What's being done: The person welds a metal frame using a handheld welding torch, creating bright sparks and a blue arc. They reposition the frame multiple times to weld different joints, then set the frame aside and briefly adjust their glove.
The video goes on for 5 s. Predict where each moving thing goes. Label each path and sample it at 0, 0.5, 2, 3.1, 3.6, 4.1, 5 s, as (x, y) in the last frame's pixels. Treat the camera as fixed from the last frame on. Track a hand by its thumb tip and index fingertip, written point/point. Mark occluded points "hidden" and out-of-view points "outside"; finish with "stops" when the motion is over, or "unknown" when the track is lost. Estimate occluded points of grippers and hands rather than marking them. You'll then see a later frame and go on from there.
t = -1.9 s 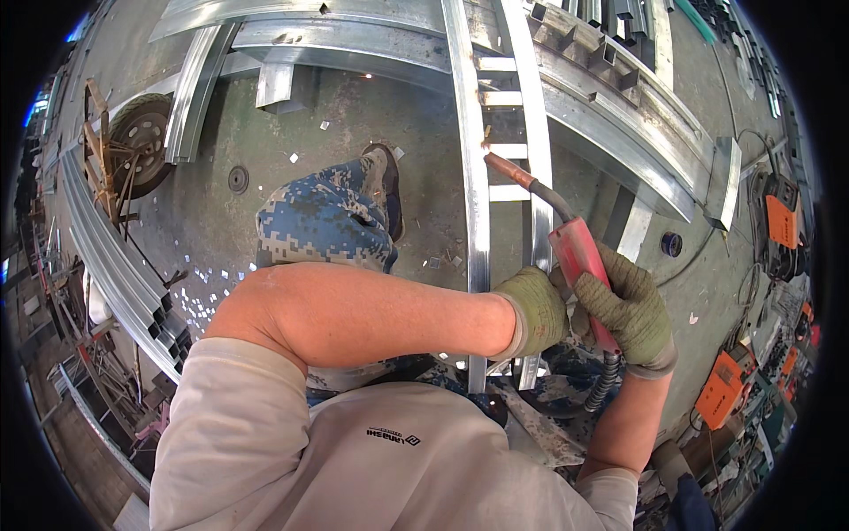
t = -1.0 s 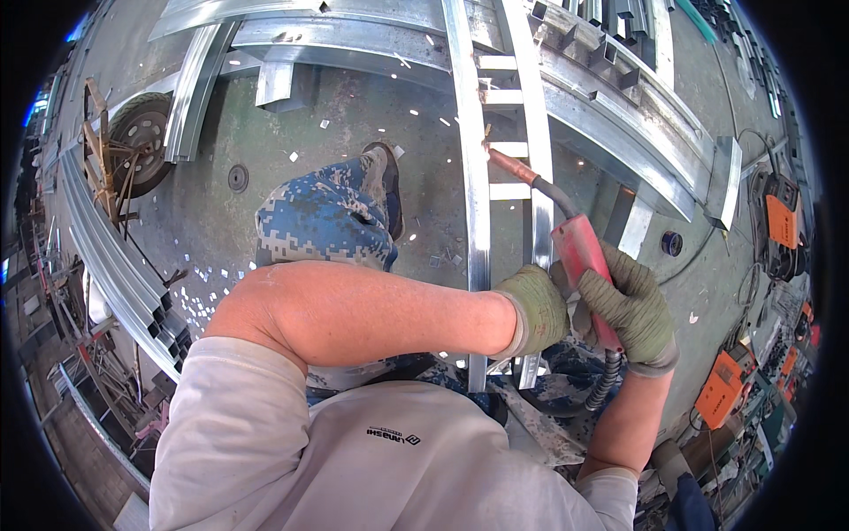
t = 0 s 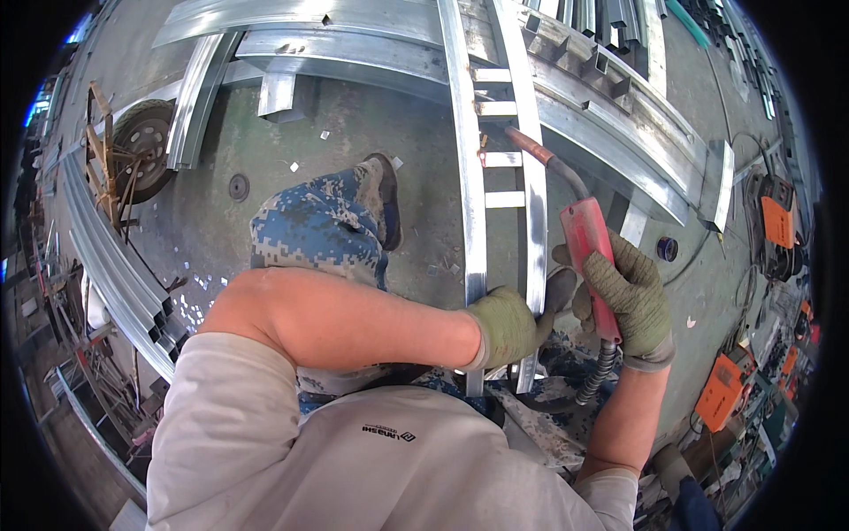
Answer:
red-handled welding torch: (585, 227) (598, 238) (573, 258) (575, 256) (578, 255) (581, 257) (626, 241)
ladder-like curved steel frame: (499, 135) (501, 113) (501, 107) stops
left hand: (511, 339)/(543, 312) (522, 314)/(548, 290) (525, 312)/(537, 302) (527, 311)/(539, 299) (525, 312)/(543, 294) (522, 315)/(544, 294) (528, 311)/(561, 280)
right hand: (591, 257)/(577, 237) (601, 271)/(585, 251) (578, 285)/(567, 267) (579, 293)/(571, 266) (583, 290)/(573, 267) (584, 291)/(577, 266) (628, 289)/(607, 240)

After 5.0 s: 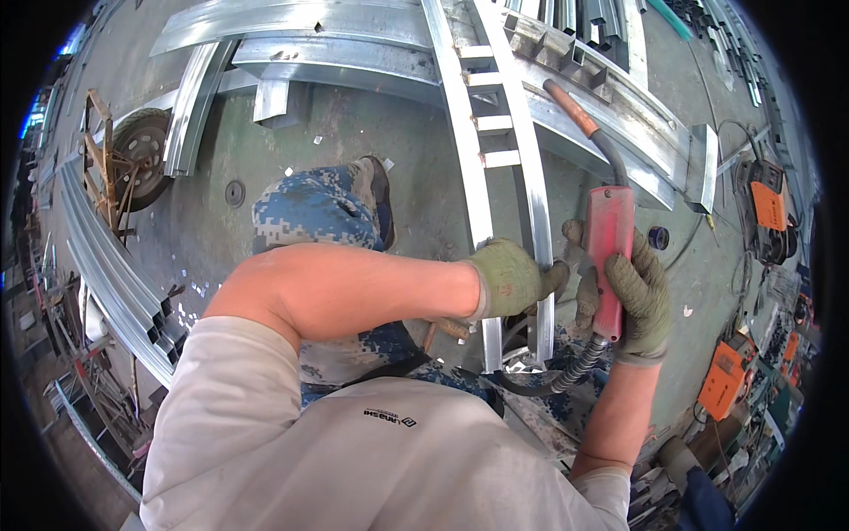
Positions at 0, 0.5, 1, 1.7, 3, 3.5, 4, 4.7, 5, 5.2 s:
red-handled welding torch: (612, 215) (606, 281) (571, 264) (554, 242) (563, 246) stops
ladder-like curved steel frame: (490, 102) (510, 101) stops
left hand: (523, 299)/(553, 267) (570, 288)/(572, 282) (523, 265)/(523, 243) (560, 247)/(549, 241) (568, 258)/(555, 246) stops
right hand: (616, 259)/(593, 218) (603, 328)/(588, 277) (563, 292)/(567, 263) (539, 274)/(557, 244) (549, 278)/(556, 255) (551, 279)/(556, 257) (549, 283)/(556, 259) stops

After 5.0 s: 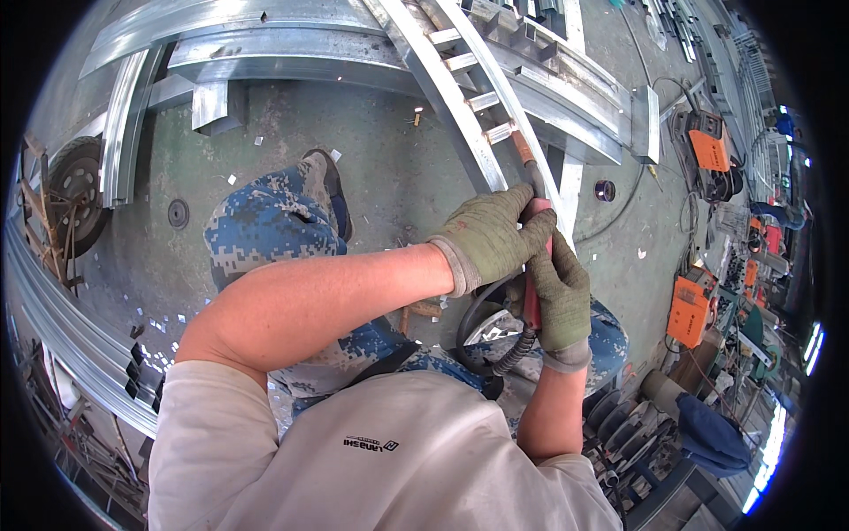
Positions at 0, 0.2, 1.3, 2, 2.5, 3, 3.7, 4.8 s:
red-handled welding torch: (539, 210) (539, 210) (526, 170) (527, 171) (528, 171) (529, 172) (536, 174) (537, 172)
left hand: (547, 221)/(533, 210) (546, 220)/(530, 213) (535, 167)/(524, 181) (537, 169)/(524, 178) (540, 171)/(529, 185) (539, 168)/(527, 187) (548, 174)/(534, 190) (548, 172)/(533, 186)
right hand: (535, 244)/(528, 227) (535, 242)/(528, 228) (528, 202)/(528, 180) (532, 201)/(531, 181) (534, 203)/(537, 182) (531, 210)/(533, 188) stops

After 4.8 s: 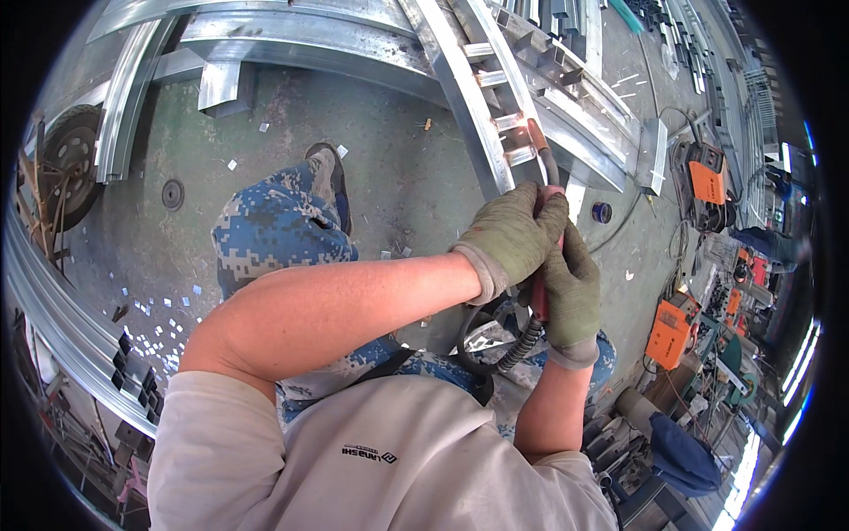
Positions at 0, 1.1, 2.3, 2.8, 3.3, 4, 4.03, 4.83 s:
red-handled welding torch: (550, 198) (534, 151) (535, 147) (537, 149) (539, 153) (543, 159) (545, 160) (534, 132)
left hand: (563, 200)/(544, 210) (551, 161)/(530, 167) (550, 156)/(528, 156) (551, 160)/(533, 163) (554, 164)/(534, 171) (559, 171)/(540, 178) (559, 172)/(541, 179) (558, 147)/(531, 148)
right hand: (543, 237)/(546, 213) (536, 182)/(536, 163) (542, 177)/(538, 158) (541, 183)/(538, 163) (541, 187)/(544, 168) (543, 192)/(547, 172) (544, 192)/(548, 173) (536, 166)/(534, 150)

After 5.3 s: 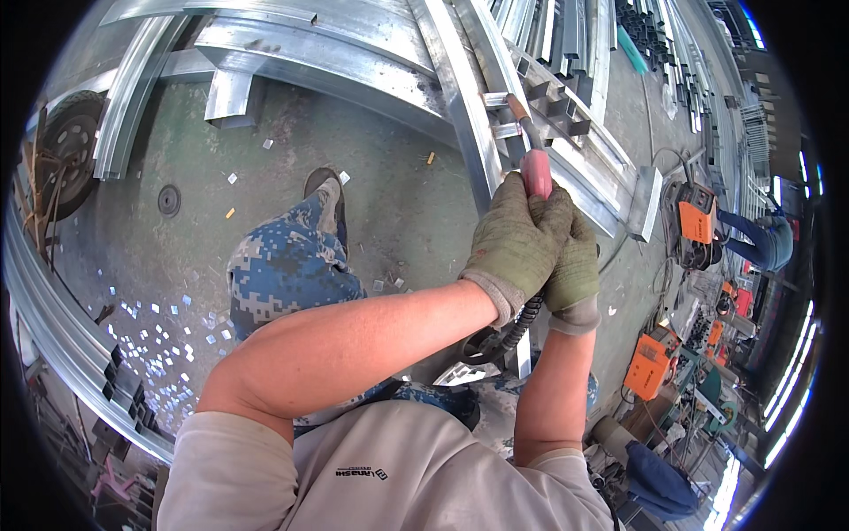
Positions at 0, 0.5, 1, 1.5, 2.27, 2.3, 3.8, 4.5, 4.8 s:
red-handled welding torch: (536, 174) (535, 169) (536, 172) (538, 175) (546, 177) (547, 179) (541, 176) (560, 194) (624, 294)
left hand: (564, 198)/(532, 194) (564, 195)/(532, 190) (565, 195)/(532, 192) (566, 200)/(535, 197) (575, 203)/(545, 199) (575, 203)/(546, 200) (570, 201)/(540, 196) (570, 206)/(555, 214) (569, 250)/(561, 246)
right hand: (536, 198)/(531, 185) (536, 191)/(531, 180) (535, 196)/(530, 183) (534, 200)/(529, 187) (545, 200)/(542, 187) (546, 200)/(543, 185) (539, 199)/(538, 183) (551, 218)/(549, 198) (556, 274)/(571, 238)

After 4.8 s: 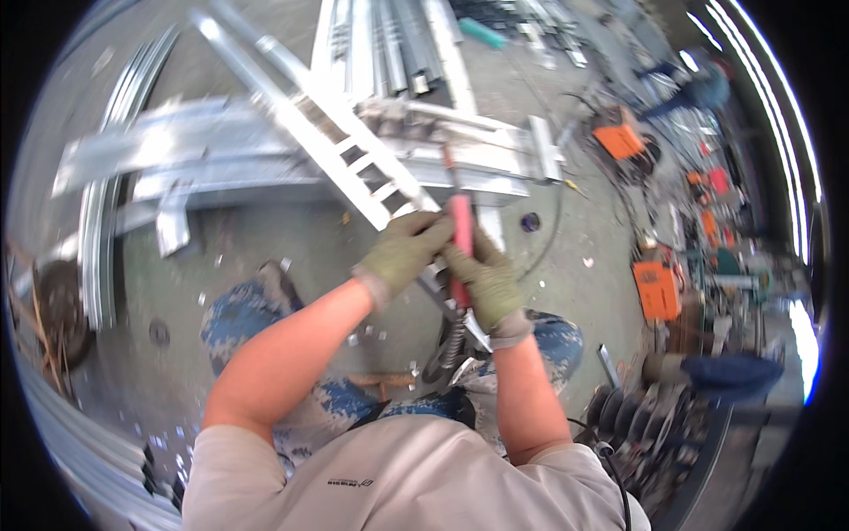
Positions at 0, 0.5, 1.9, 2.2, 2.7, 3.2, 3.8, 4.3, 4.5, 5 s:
red-handled welding torch: (460, 219) (596, 271) (516, 240) (494, 256) (467, 241) (456, 254) (441, 272) stops
ladder-like curved steel frame: (371, 177) (369, 177) (372, 180) (370, 178) (372, 179) (392, 183) (519, 288) stops
left hand: (451, 224)/(454, 226) (439, 262)/(439, 260) (439, 247)/(437, 245) (439, 246)/(437, 243) (443, 242)/(441, 241) (458, 238)/(459, 218) unknown
right hand: (447, 247)/(456, 214) (569, 275)/(571, 261) (509, 265)/(516, 235) (496, 285)/(491, 252) (478, 266)/(465, 241) (471, 263)/(464, 251) (478, 254)/(477, 237) (486, 257)/(483, 245) stops

